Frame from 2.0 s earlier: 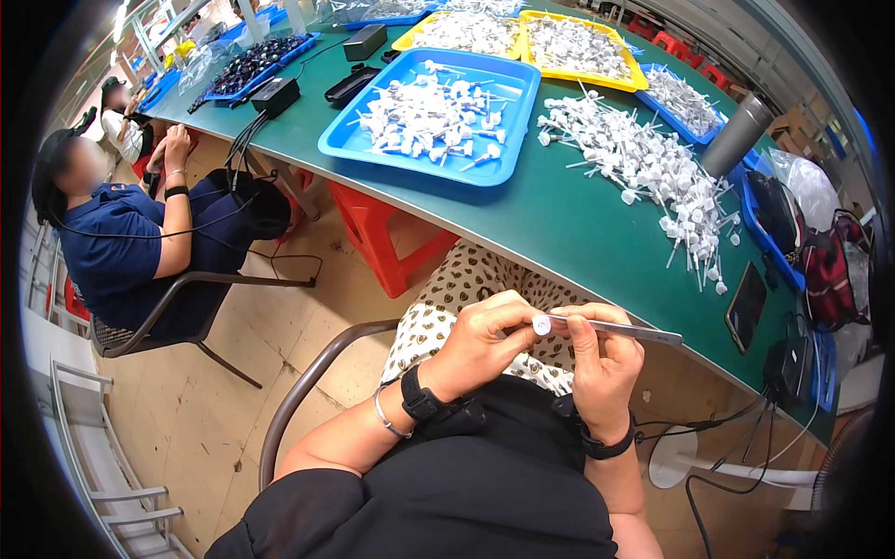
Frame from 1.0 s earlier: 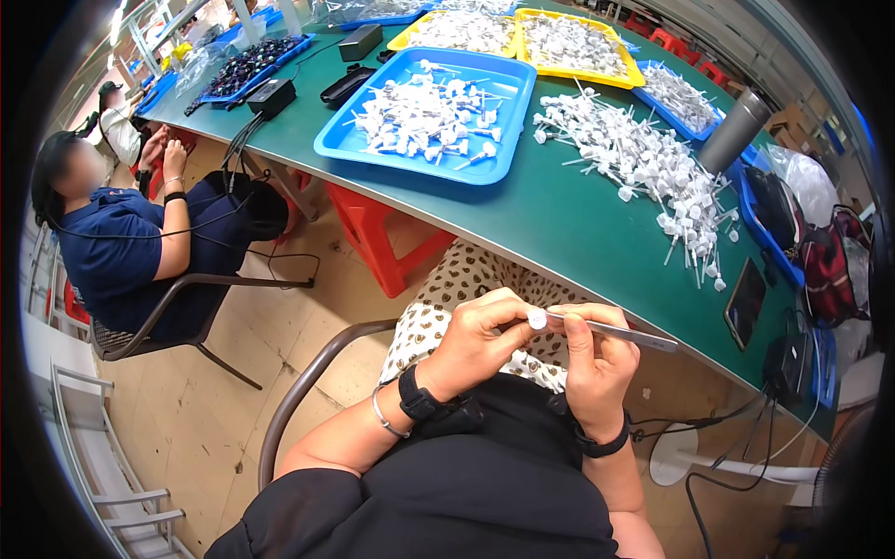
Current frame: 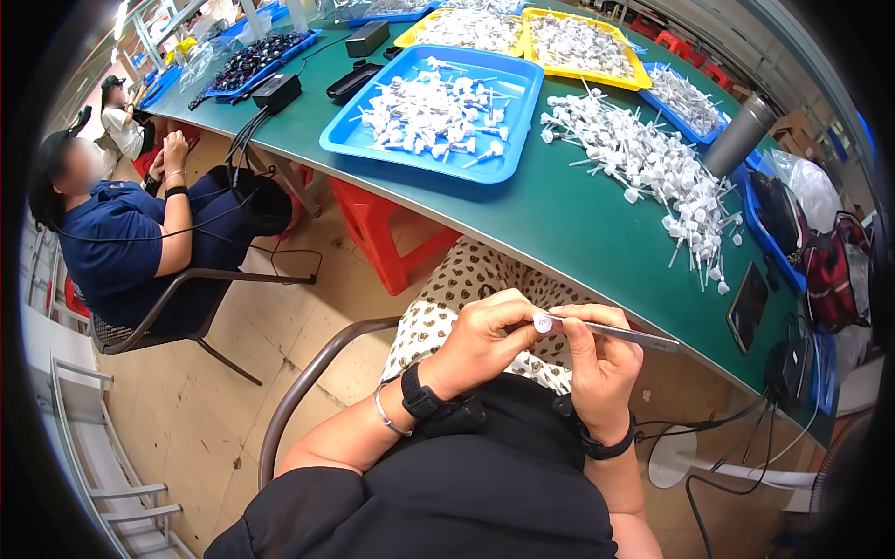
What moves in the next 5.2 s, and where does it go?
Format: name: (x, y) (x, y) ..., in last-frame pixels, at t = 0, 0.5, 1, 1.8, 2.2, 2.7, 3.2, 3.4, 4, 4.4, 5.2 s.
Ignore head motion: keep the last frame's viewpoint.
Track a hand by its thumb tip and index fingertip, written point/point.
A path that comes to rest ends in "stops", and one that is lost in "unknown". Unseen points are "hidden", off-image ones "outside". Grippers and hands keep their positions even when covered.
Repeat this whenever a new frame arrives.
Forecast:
metal tweezers: (615, 333) (615, 329) (611, 331) (635, 317) (667, 316) (724, 317) (728, 319) (720, 316) (639, 299) (620, 308) (617, 326)
white plastic stemmed part: (543, 323) (542, 323) (542, 325) (533, 315) (522, 266) hidden hidden hidden hidden hidden hidden
white plastic stemmed part: hidden hidden hidden hidden hidden hidden hidden hidden (571, 282) (542, 305) (541, 318)
left hand: (540, 326)/(547, 321) (542, 327)/(546, 322) (542, 331)/(549, 321) (540, 323)/(549, 317) (515, 265)/(528, 261) (590, 169)/(600, 155) (619, 193)/(617, 186) (610, 169)/(604, 164) (551, 283)/(556, 270) (537, 315)/(538, 301) (530, 326)/(539, 311)
right hand: (565, 321)/(567, 312) (567, 317)/(568, 312) (561, 320)/(562, 317) (600, 307)/(601, 298) (642, 304)/(639, 293) (711, 302)/(703, 291) (709, 303)/(706, 291) (701, 302)/(697, 290) (627, 290)/(610, 284) (599, 303)/(587, 294) (574, 318)/(570, 307)

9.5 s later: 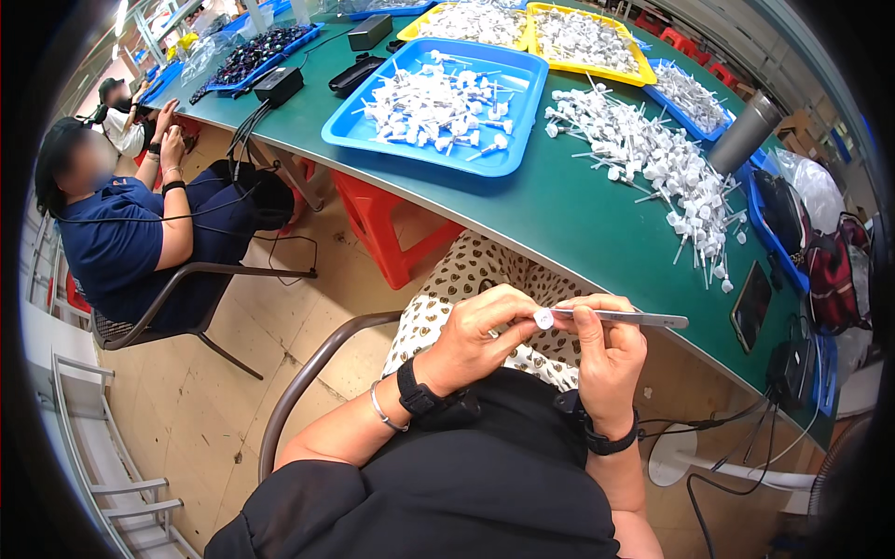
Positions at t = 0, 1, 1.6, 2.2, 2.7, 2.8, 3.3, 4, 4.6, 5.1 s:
metal tweezers: (620, 316) (617, 325) (617, 320) (599, 339) (642, 315) (659, 313) (714, 311) (717, 312) (661, 299) (623, 305)
white plastic stemmed part: (543, 317) (546, 318) (544, 320) (538, 327) (534, 314) (523, 280) hidden hidden hidden hidden
white plastic stemmed part: hidden hidden hidden hidden hidden hidden hidden hidden (597, 260) (553, 302)
left hand: (535, 326)/(542, 312) (535, 327)/(543, 313) (536, 328)/(543, 315) (533, 335)/(537, 323) (530, 317)/(535, 308) (516, 280)/(520, 271) (542, 143)/(543, 119) (606, 178)/(606, 176) (605, 241)/(601, 208) (547, 308)/(559, 286)
right hand: (578, 308)/(570, 306) (565, 317)/(565, 307) (569, 312)/(566, 309) (552, 325)/(553, 320) (611, 305)/(611, 293) (632, 301)/(631, 290) (697, 299)/(690, 286) (697, 298)/(693, 286) (660, 295)/(639, 285) (626, 300)/(599, 301)

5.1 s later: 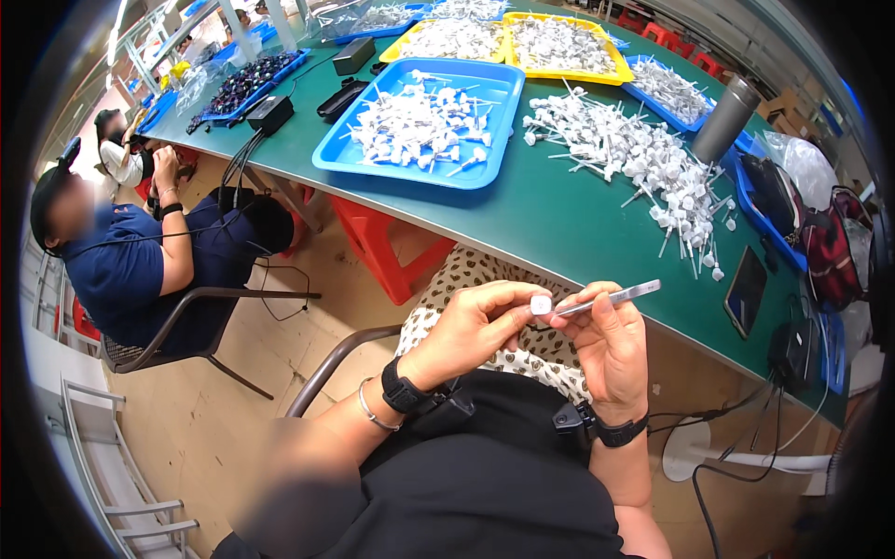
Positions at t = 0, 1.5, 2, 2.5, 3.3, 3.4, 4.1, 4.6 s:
metal tweezers: (606, 300) (608, 310) (607, 309) (606, 313) (612, 319) (608, 319) (598, 326) (590, 336)
white plastic stemmed part: (540, 303) (533, 313) (532, 314) (534, 322) (531, 312) stops
left hand: (534, 309)/(545, 287) (529, 320)/(538, 310) (528, 322)/(537, 309) (529, 330)/(541, 313) (526, 321)/(541, 307) (525, 321)/(539, 306) (524, 319)/(538, 306) (517, 320)/(532, 305)
right hand: (607, 295)/(581, 299) (569, 304)/(563, 296) (567, 302)/(562, 298) (559, 309)/(556, 311) (568, 310)/(565, 302) (565, 312)/(562, 304) (550, 317)/(553, 309) (537, 324)/(545, 314)

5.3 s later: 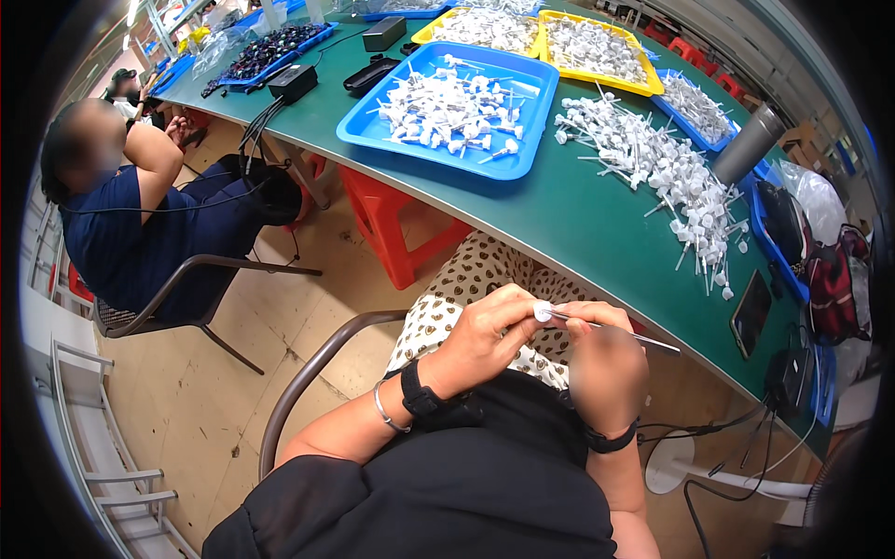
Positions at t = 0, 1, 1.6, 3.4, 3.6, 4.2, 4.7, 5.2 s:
metal tweezers: (615, 331) (609, 332) (607, 334) (621, 327) (615, 334) (611, 332) (595, 346) (639, 316)
right hand: (561, 322)/(569, 314) (563, 321)/(567, 312) (558, 318)/(565, 311) (571, 319)/(571, 311) (569, 321)/(571, 310) (562, 318)/(565, 314) (548, 326)/(557, 323) (610, 306)/(609, 293)

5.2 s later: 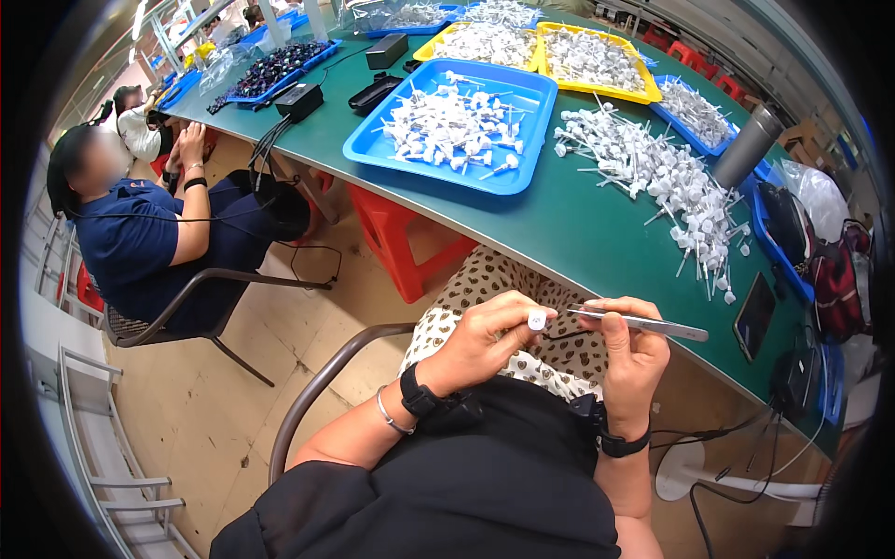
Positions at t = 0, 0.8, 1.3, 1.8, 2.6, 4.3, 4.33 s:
metal tweezers: (638, 323) (727, 319) (726, 323) (711, 316) (703, 316) (618, 330) (620, 330)
white plastic stemmed part: (537, 320) (596, 266) (627, 234) (560, 302) (549, 284) (549, 322) (549, 322)
left hand: (534, 326)/(553, 312) (599, 189)/(603, 186) (623, 241)/(615, 234) (548, 306)/(556, 316) (541, 286)/(549, 293) (541, 331)/(551, 316) (541, 331)/(551, 317)
right hand: (609, 314)/(608, 301) (716, 304)/(705, 295) (708, 306)/(704, 295) (690, 303)/(687, 293) (680, 300)/(678, 292) (576, 320)/(576, 313) (576, 318)/(576, 313)

